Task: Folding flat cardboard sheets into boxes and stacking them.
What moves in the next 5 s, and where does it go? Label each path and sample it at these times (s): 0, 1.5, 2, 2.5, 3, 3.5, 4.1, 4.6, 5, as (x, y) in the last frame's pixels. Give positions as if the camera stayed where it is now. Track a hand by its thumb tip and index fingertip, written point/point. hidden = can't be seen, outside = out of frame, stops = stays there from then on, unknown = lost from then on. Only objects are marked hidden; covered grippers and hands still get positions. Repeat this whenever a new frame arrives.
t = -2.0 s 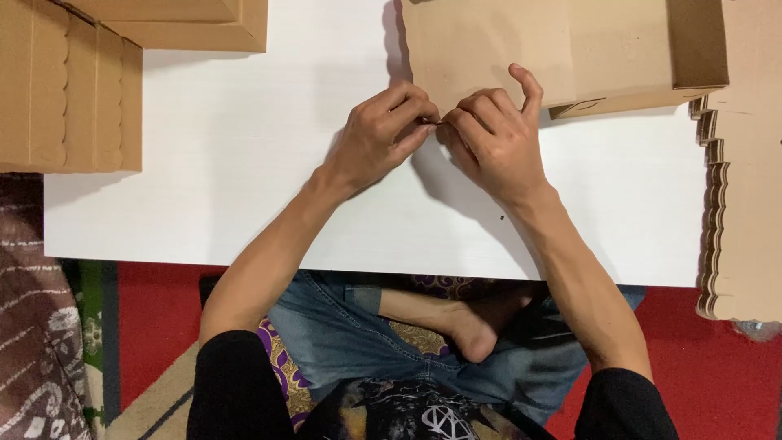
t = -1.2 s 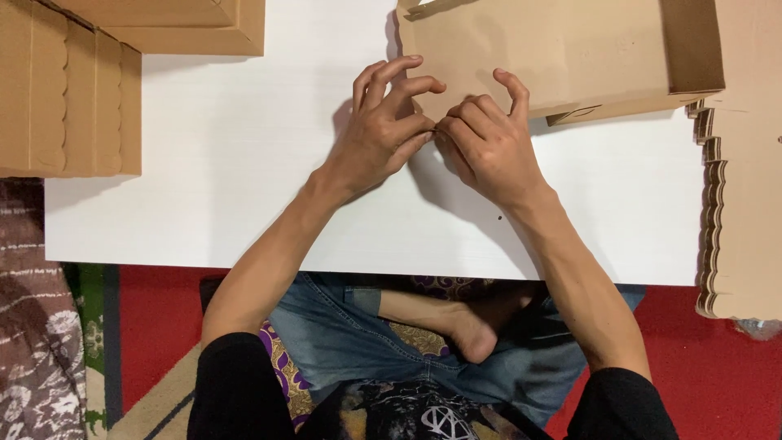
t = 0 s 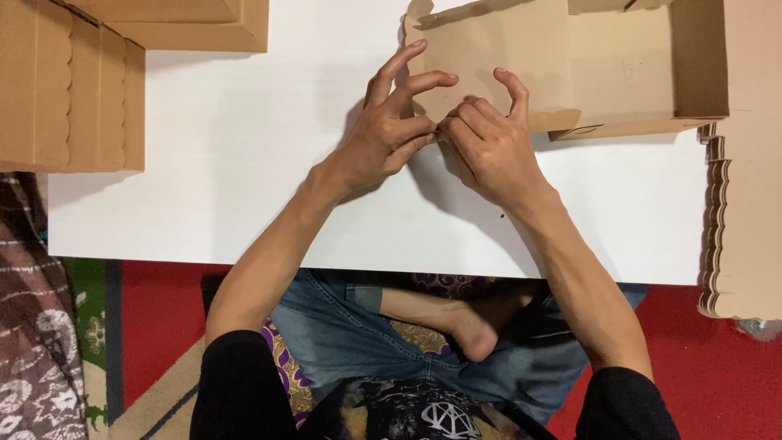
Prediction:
brown cardboard box with scalloped lid: (569, 66) (576, 65) (575, 64) (549, 53) (536, 54) (532, 57) (480, 94) (419, 124) (411, 92)
left hand: (439, 135)/(435, 143) (442, 133)/(443, 133) (437, 133)/(424, 144) (434, 154)/(430, 157) (402, 132)/(396, 133) (380, 87)/(382, 84) (405, 95)/(400, 90) (378, 56)/(402, 15) (390, 15)/outside
right hand: (439, 125)/(442, 132) (443, 124)/(449, 127) (447, 131)/(447, 129) (467, 136)/(461, 133) (493, 103)/(497, 98) (497, 96)/(510, 87) (561, 23)/outside (493, 150)/(495, 141) (475, 155)/(482, 144)

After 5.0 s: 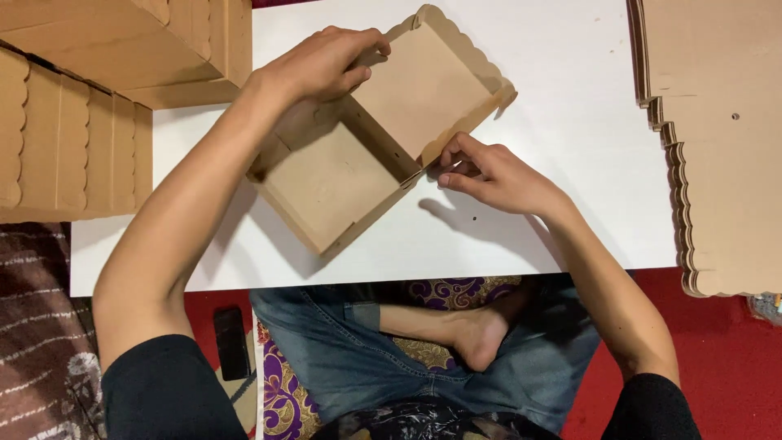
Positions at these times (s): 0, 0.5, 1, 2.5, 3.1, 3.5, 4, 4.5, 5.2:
brown cardboard box with scalloped lid: (381, 132) (385, 96) (377, 101) (370, 102) (370, 100) (380, 97) (385, 100) (373, 96) (370, 98)
left hand: (359, 73)/(382, 49) (401, 50)/(431, 38) (477, 135)/(481, 134) (473, 124)/(499, 102) (472, 118)/(490, 104) (480, 121)/(498, 110) (504, 112)/(503, 101) (486, 118)/(497, 108) (493, 131)/(504, 109)
right hand: (442, 179)/(448, 169) (429, 192)/(432, 172) (529, 140)/(521, 120) (517, 100)/(519, 72) (502, 113)/(509, 111) (516, 115)/(516, 117) (524, 115)/(516, 120) (505, 122)/(498, 122) (503, 118)/(504, 113)

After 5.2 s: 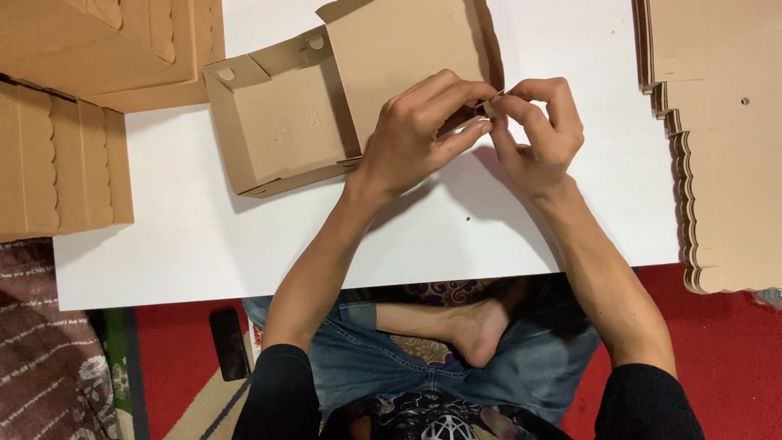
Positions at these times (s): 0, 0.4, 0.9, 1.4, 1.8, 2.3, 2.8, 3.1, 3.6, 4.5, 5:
brown cardboard box with scalloped lid: (349, 90) (345, 91) (344, 92) (342, 91) (340, 93) (373, 90) (393, 81) (439, 81) (445, 70) (450, 66) (449, 102)
left hand: (483, 123)/(495, 99) (475, 119)/(484, 98) (474, 118)/(481, 105) (472, 111)/(477, 105) (474, 117)/(473, 116) (423, 76)/(423, 51) (318, 53)/(332, 30) (373, 62)/(370, 79) (369, 37)/(381, 70) (365, 78)/(372, 36) (363, 68)/(374, 35)
right hand: (495, 107)/(495, 102) (493, 111)/(495, 90) (491, 107)/(494, 99) (491, 105)/(490, 104) (482, 109)/(478, 110) (531, 83)/(515, 72) (527, 59)/(545, 5) (505, 32)/(506, 41) (526, 14)/(503, 47) (525, 55)/(515, 19) (504, 52)/(507, 24)

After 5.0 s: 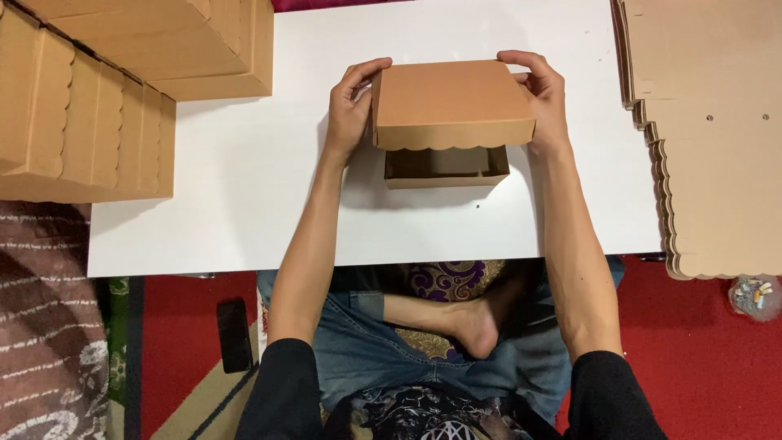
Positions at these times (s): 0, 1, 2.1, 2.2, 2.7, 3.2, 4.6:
brown cardboard box with scalloped lid: (450, 120) (444, 96) (434, 83) (434, 82) (416, 71) (403, 72) (332, 53)
left hand: (378, 89)/(390, 62) (375, 82)/(374, 52) (394, 83)/(377, 42) (393, 83)/(377, 43) (375, 74)/(355, 40) (352, 69)/(348, 45) (310, 68)/(289, 52)
right hand: (496, 81)/(498, 58) (508, 83)/(511, 40) (482, 87)/(493, 49) (484, 82)/(493, 50) (467, 100)/(474, 53) (453, 96)/(458, 63) (379, 85)/(397, 46)

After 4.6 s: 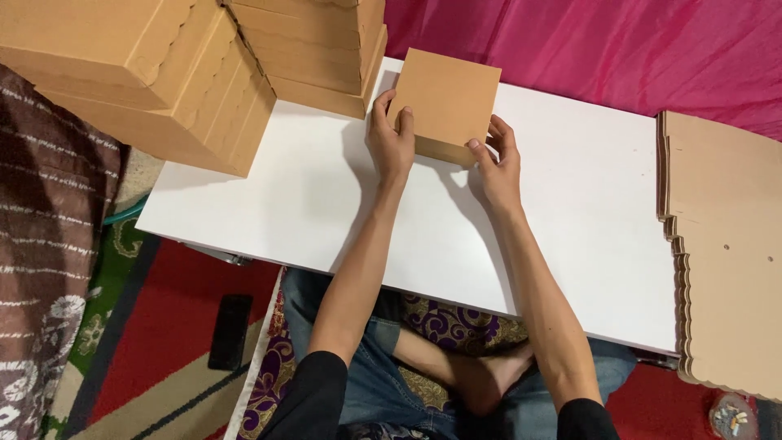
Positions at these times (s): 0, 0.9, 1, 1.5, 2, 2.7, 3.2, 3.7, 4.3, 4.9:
brown cardboard box with scalloped lid: (445, 105) outside outside outside outside outside hidden hidden hidden hidden
flat die-cut cardboard sheet: (731, 248) (731, 248) (731, 248) (731, 248) (731, 248) (731, 248) (721, 247) (724, 257) (724, 266) (723, 267)
left hand: (408, 110)/(394, 92) outside outside outside outside (560, 104)/(576, 86) (576, 203)/(588, 198) (593, 216)/(604, 211) (669, 248)/(672, 233) (712, 253)/(684, 226)
right hand: (467, 141)/(489, 115) outside outside outside (179, 18)/outside (629, 164)/(662, 156) (650, 192)/(664, 194) (655, 197)/(678, 206) (709, 201)/(703, 204) (761, 188)/(756, 196)

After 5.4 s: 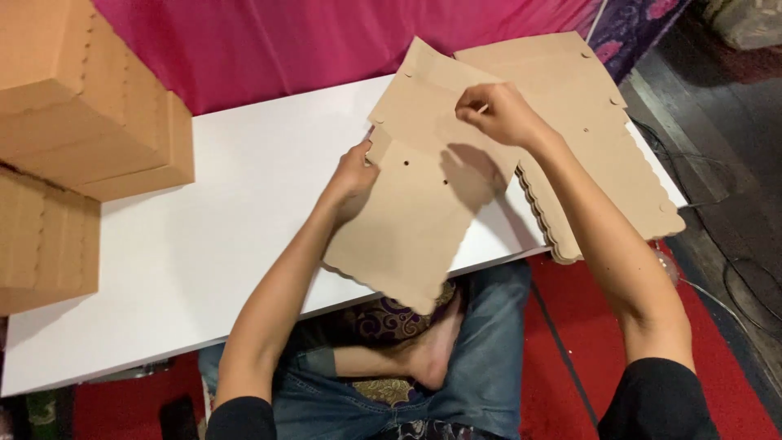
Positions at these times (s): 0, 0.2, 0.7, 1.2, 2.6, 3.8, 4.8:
flat die-cut cardboard sheet: (428, 171) (374, 180) (367, 167) (365, 167) (357, 183) (357, 175) (351, 183)
left hand: (369, 171)/(379, 149) (324, 167)/(317, 132) (331, 196)/(316, 164) (240, 189)/(236, 166) (249, 190)/(255, 169) (241, 183)/(250, 165) (245, 184)/(249, 163)
right hand: (464, 115)/(460, 112) (395, 193)/(388, 160) (353, 197)/(372, 157) (331, 201)/(343, 159) (259, 221)/(252, 184) (254, 225)/(259, 189) (269, 296)/(267, 246)

